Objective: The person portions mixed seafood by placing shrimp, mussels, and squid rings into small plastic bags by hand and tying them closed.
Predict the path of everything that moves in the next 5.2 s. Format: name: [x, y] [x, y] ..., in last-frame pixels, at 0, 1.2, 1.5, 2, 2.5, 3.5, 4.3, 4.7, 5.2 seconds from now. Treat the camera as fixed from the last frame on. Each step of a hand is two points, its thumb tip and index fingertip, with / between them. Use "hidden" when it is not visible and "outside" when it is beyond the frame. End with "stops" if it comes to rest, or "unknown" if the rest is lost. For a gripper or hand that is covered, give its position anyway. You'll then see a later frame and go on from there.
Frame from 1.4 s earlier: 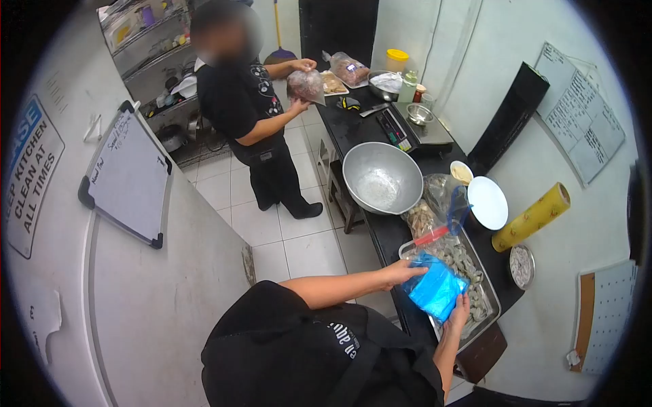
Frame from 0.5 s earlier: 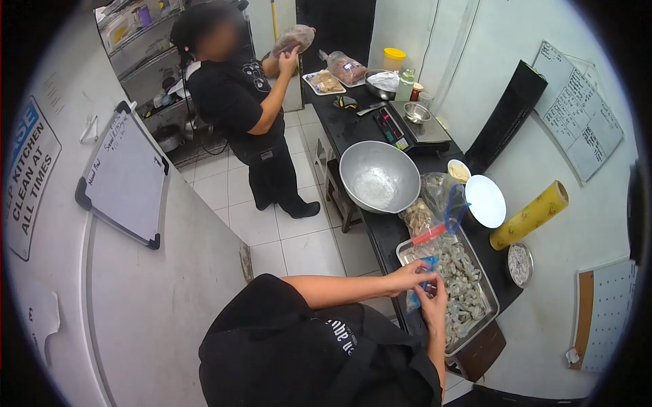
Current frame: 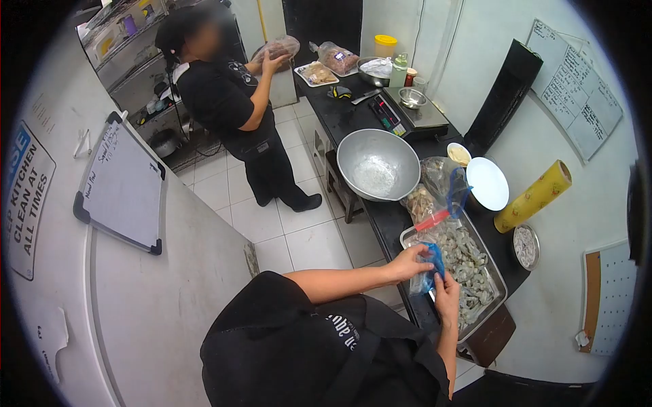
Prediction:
blue pack of plastic bags: [429, 268] [420, 275] [423, 282] [429, 288] [431, 288] [502, 257] [491, 241] stops
small clear plastic bag: hidden hidden hidden hidden hidden [545, 332] [513, 301] [494, 295] [492, 296]
left hand: [432, 267]/[432, 254] [427, 267]/[431, 255] [428, 274]/[435, 264] [436, 284]/[445, 274] [444, 284]/[456, 277] [520, 258]/[530, 258] [514, 293]/[512, 290] [490, 280]/[487, 282] [488, 288]/[487, 288]
right hand: [437, 274]/[433, 270] [437, 280]/[433, 272] [426, 287]/[428, 276] [423, 290]/[423, 286] [440, 291]/[438, 288] [569, 344]/[564, 343] [528, 288]/[526, 287] [507, 287]/[502, 287] [500, 297]/[500, 298]

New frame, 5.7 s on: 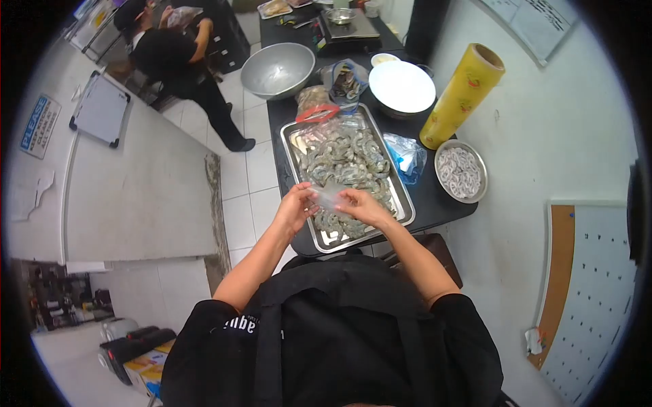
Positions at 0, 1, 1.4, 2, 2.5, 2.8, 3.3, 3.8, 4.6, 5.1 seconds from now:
small clear plastic bag: [326, 198] [306, 176] [303, 171] [306, 169] [296, 158] [314, 159] [328, 188] [325, 191] [315, 185] [306, 191]
handful of mussels: hidden hidden hidden [350, 85] [347, 114] [338, 159] [333, 190] [323, 197] hidden hidden
left hand: [310, 192]/[309, 186] [293, 181]/[289, 171] [298, 176]/[289, 171] [299, 173]/[291, 168] [291, 165]/[280, 154] [312, 174]/[303, 152] [322, 202]/[316, 182] [319, 203]/[313, 184] [311, 200]/[304, 181] [305, 206]/[294, 188]
right hand: [338, 206]/[336, 198] [336, 96]/[340, 88] [346, 86]/[350, 82] [346, 91]/[352, 92] [343, 107]/[339, 111] [336, 153]/[325, 157] [334, 177]/[332, 181] [334, 200]/[330, 193] [326, 137]/[320, 133] [310, 109]/[311, 105]

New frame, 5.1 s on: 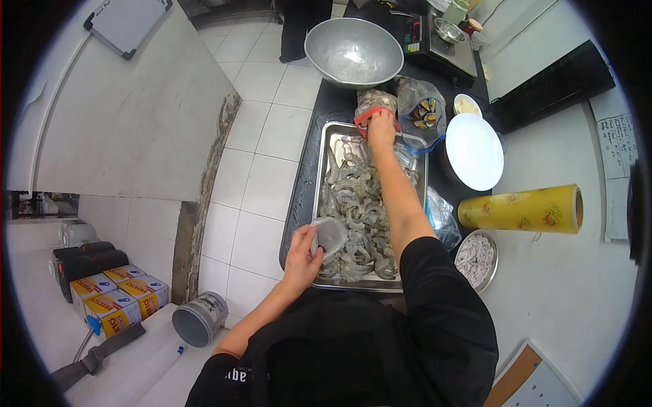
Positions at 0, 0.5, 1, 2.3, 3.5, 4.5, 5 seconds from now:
small clear plastic bag: [328, 235] [339, 233] [342, 237] [339, 235] [333, 231] [327, 265] [339, 269]
brownish shellfish meat pieces: hidden hidden hidden [372, 141] [370, 161] [326, 265] [337, 269]
left hand: [319, 250]/[316, 226] [328, 247]/[325, 224] [331, 252]/[329, 228] [328, 250]/[328, 225] [322, 245]/[317, 220] [316, 272]/[317, 247] [329, 276]/[331, 251]
right hand: [370, 121]/[374, 116] [368, 120]/[375, 113] [370, 123]/[374, 118] [379, 134]/[372, 131] [369, 151]/[365, 149] [393, 248]/[402, 244] [392, 238]/[397, 231]

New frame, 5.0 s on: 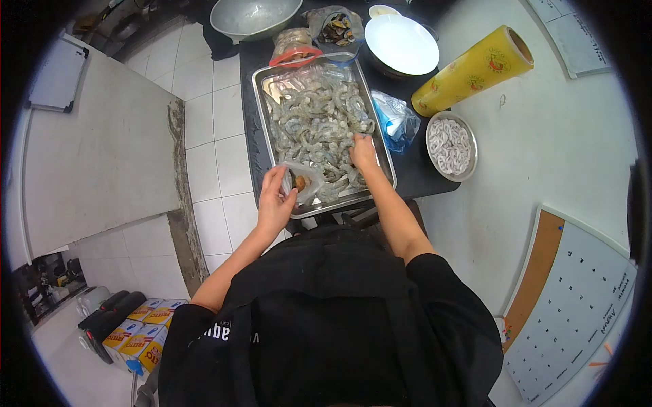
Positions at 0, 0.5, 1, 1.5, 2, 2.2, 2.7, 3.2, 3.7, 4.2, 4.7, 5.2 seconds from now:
small clear plastic bag: [302, 181] [307, 178] [304, 177] [303, 177] [316, 184] [317, 184] [346, 194] [386, 185] [400, 183] [392, 183] [392, 182] [387, 169]
handful of raw shrimp: hidden [354, 114] [362, 117] [353, 143] [318, 180] [317, 183] hidden hidden hidden hidden hidden hidden
left hand: [295, 192]/[286, 167] [303, 188]/[294, 163] [299, 188]/[292, 164] [295, 189]/[289, 162] [304, 194]/[307, 163] [309, 203]/[310, 169] [338, 206]/[337, 169] [375, 199]/[375, 164] [388, 194]/[389, 159] [379, 195]/[379, 161] [383, 195]/[380, 160] [380, 182]/[377, 146]
right hand: [353, 147]/[356, 138] [350, 116]/[350, 111] [360, 123]/[361, 117] [353, 143]/[350, 135] [315, 178]/[308, 172] [324, 180]/[326, 170] [458, 161]/[460, 160] [467, 151]/[467, 152] [459, 156]/[461, 155] [454, 148]/[457, 148] [447, 155]/[452, 156] [457, 163]/[452, 159]

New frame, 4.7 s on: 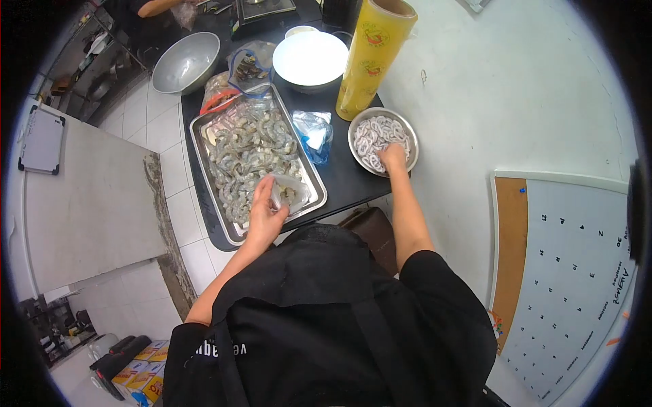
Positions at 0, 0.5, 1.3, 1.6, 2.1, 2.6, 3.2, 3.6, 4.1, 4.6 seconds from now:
small clear plastic bag: [289, 193] [290, 179] [247, 181] [238, 176] [204, 155] [209, 161] [228, 157] [261, 129] [258, 175] [302, 175]
handful of squid rings: [384, 155] [362, 160] [233, 189] hidden hidden hidden hidden hidden hidden hidden
left hand: [283, 207]/[272, 176] [280, 196]/[270, 164] [228, 203]/[219, 181] [225, 189]/[216, 167] [218, 191]/[175, 159] [203, 169]/[203, 158] [220, 180]/[224, 173] [232, 175]/[232, 168] [245, 192]/[241, 190] [277, 185]/[285, 179]
right hand: [380, 152]/[387, 152] [359, 155]/[356, 153] [246, 181]/[251, 180] [220, 199]/[214, 176] [167, 179]/[172, 163] [143, 181]/[159, 157] [142, 171]/[158, 151] [202, 207]/[173, 183] [263, 184]/[269, 176] [285, 169]/[279, 176]

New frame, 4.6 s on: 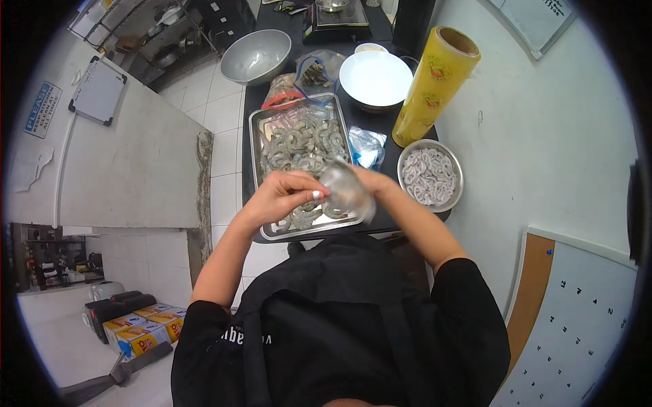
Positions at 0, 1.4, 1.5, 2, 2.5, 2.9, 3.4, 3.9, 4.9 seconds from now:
small clear plastic bag: [345, 190] [303, 175] [295, 173] [261, 69] [259, 60] stops
small clear plastic bag: hidden hidden hidden hidden hidden hidden [375, 152] [333, 159] [291, 193]
left hand: [319, 195]/[328, 191] [279, 172]/[273, 161] [266, 168]/[263, 161] [241, 164]/[230, 152] [271, 167]/[271, 146] [349, 187]/[360, 172] [353, 157]/[355, 142] [294, 133]/[306, 141] [264, 181]/[276, 183]
right hand: [330, 182]/[323, 186] [285, 178]/[279, 167] [276, 174]/[274, 167] [249, 66]/[258, 63] [364, 164]/[362, 161] [368, 158]/[370, 160] [402, 138]/[395, 137] [342, 129]/[340, 130] [313, 181]/[316, 183]

